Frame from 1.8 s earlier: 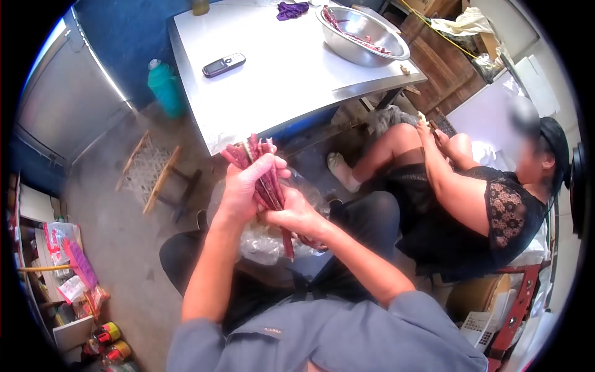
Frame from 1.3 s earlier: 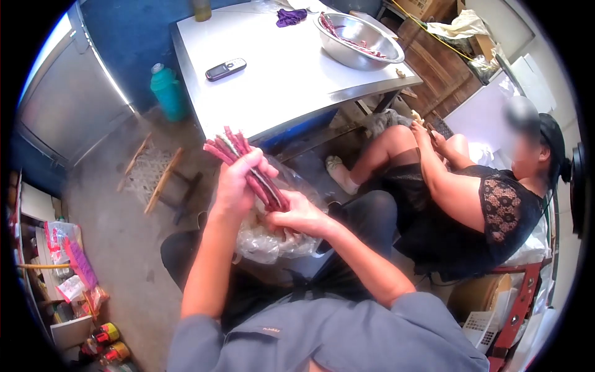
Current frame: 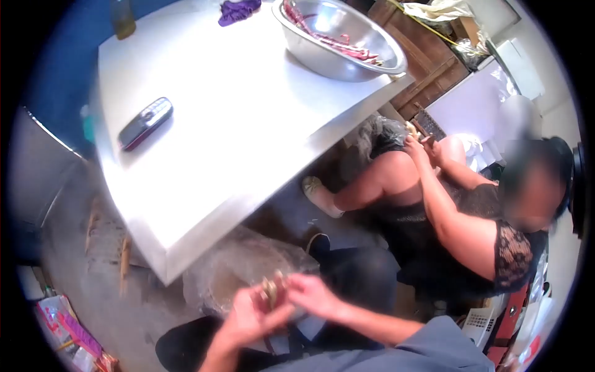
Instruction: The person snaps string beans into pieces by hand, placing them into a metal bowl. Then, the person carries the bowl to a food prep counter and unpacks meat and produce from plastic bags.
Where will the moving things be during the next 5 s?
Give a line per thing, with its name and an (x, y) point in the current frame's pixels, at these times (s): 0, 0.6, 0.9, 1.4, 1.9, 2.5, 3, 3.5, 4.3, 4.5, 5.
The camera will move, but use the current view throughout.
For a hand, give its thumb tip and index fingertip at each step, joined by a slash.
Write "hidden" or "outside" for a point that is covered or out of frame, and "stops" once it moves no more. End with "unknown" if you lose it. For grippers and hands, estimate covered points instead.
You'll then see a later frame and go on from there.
bunch of purple string beans: (271, 296) (278, 271) (254, 289) outside hidden hidden (535, 327) (529, 344) hidden hidden hidden
metal bowl of string beans: (338, 39) (338, 39) (338, 39) (341, 36) (386, 188) outside outside outside hidden hidden hidden
left hand: (293, 311)/(284, 297) (301, 296)/(297, 291) (306, 312)/(297, 313) outside unknown
right hand: (287, 290)/(281, 287) (310, 246)/(301, 252) (381, 86)/(357, 101) (365, 73)/(356, 81) (427, 333)/(411, 316) outside outside unknown

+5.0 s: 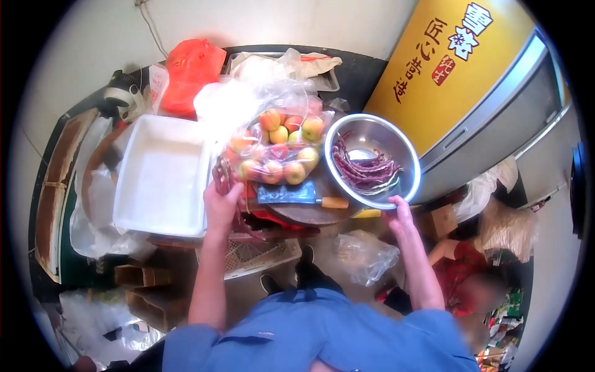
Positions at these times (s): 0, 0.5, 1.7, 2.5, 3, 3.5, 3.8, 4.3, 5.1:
bunch of purple string beans: (226, 184) (245, 151) (212, 107) (271, 102) (251, 98) (234, 51) (191, 28) (225, 2) (214, 41)
metal bowl of string beans: (372, 162) (368, 149) stops
clear bag of apples: (277, 144) (277, 144) (276, 142) (292, 141) (275, 142) (274, 111) (246, 83) (240, 52) (254, 69)
clear plastic meat bag: (284, 98) (284, 98) (284, 98) (284, 98) (284, 98) (284, 98) (284, 98) (284, 98) (301, 83)
left hand: (240, 184)/(239, 179) (255, 141)/(253, 135) (228, 106)/(231, 100) (285, 101)/(282, 97) (256, 99)/(261, 102) (224, 15)/(216, 14) outside outside (220, 26)/(220, 27)
right hand: (391, 197)/(389, 196) (397, 183)/(386, 196) (317, 113)/(322, 116) (287, 81)/(288, 85) (287, 88)/(285, 83) (315, 138)/(314, 137) (310, 135)/(309, 135) (312, 111)/(314, 103) (320, 72)/(317, 72)

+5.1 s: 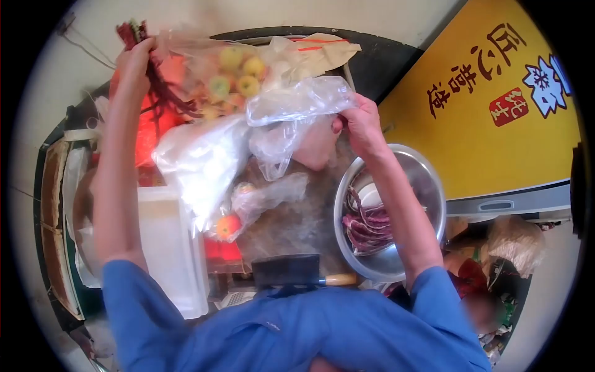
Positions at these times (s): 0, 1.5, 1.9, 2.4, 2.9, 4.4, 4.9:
bunch of purple string beans: (149, 65) (242, 241) (172, 254) (213, 291) (254, 259) (260, 301) (256, 299)
clear bag of apples: (228, 80) (218, 88) stops
clear plastic meat bag: (299, 126) (284, 182) (284, 177) (280, 179) (278, 196) (276, 215) (284, 216)
piece of raw pork: (314, 141) (290, 194) (288, 194) (283, 190) (280, 190) (291, 207) (291, 207)
left hand: (151, 38)/(154, 38) (254, 234)/(250, 229) (193, 252)/(190, 241) (221, 291)/(220, 282) (270, 260)/(268, 244) (281, 306)/(281, 287) (281, 310)/(279, 286)
right hand: (334, 105)/(328, 105) (344, 182)/(342, 188) (367, 176)/(363, 178) (351, 185)/(350, 185) (354, 211)/(352, 210) (337, 145)/(332, 137) (345, 177)/(340, 168)

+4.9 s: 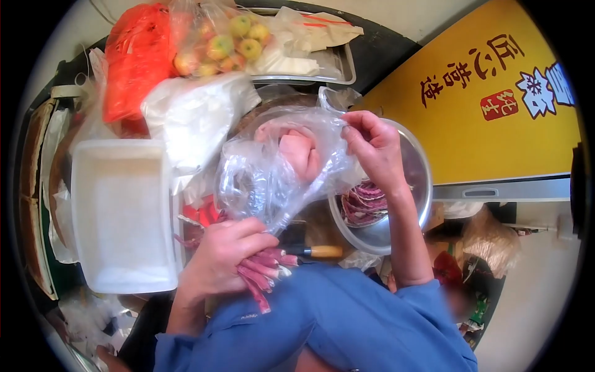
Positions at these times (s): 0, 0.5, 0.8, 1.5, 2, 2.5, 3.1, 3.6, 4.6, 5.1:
bunch of purple string beans: (246, 258) (267, 265) (243, 251) (238, 259) (245, 263) (249, 263) (264, 198) (253, 232) (180, 218) (93, 96)
clear plastic meat bag: (284, 166) (288, 166) (278, 166) (272, 167) (273, 173) (277, 170) (284, 137) (295, 143) (286, 166) (288, 194)
piece of raw pork: (299, 153) (295, 148) (293, 146) (296, 153) (302, 156) (307, 139) (252, 160) (266, 186) (381, 102) (370, 128)
left hand: (275, 272)/(273, 243) (295, 283)/(294, 260) (265, 263)/(266, 239) (269, 276)/(265, 245) (273, 279)/(269, 251) (275, 279)/(271, 257) (282, 216)/(281, 180) (269, 231)/(272, 215) (209, 210)/(201, 199) (138, 55)/(135, 36)
right hand: (348, 133)/(344, 125) (288, 168)/(287, 169) (304, 157)/(309, 157) (296, 149)/(295, 144) (307, 163)/(306, 156) (324, 128)/(326, 119) (290, 172)/(284, 164) (302, 212)/(295, 197) (419, 100)/(420, 106) (405, 123)/(403, 122)

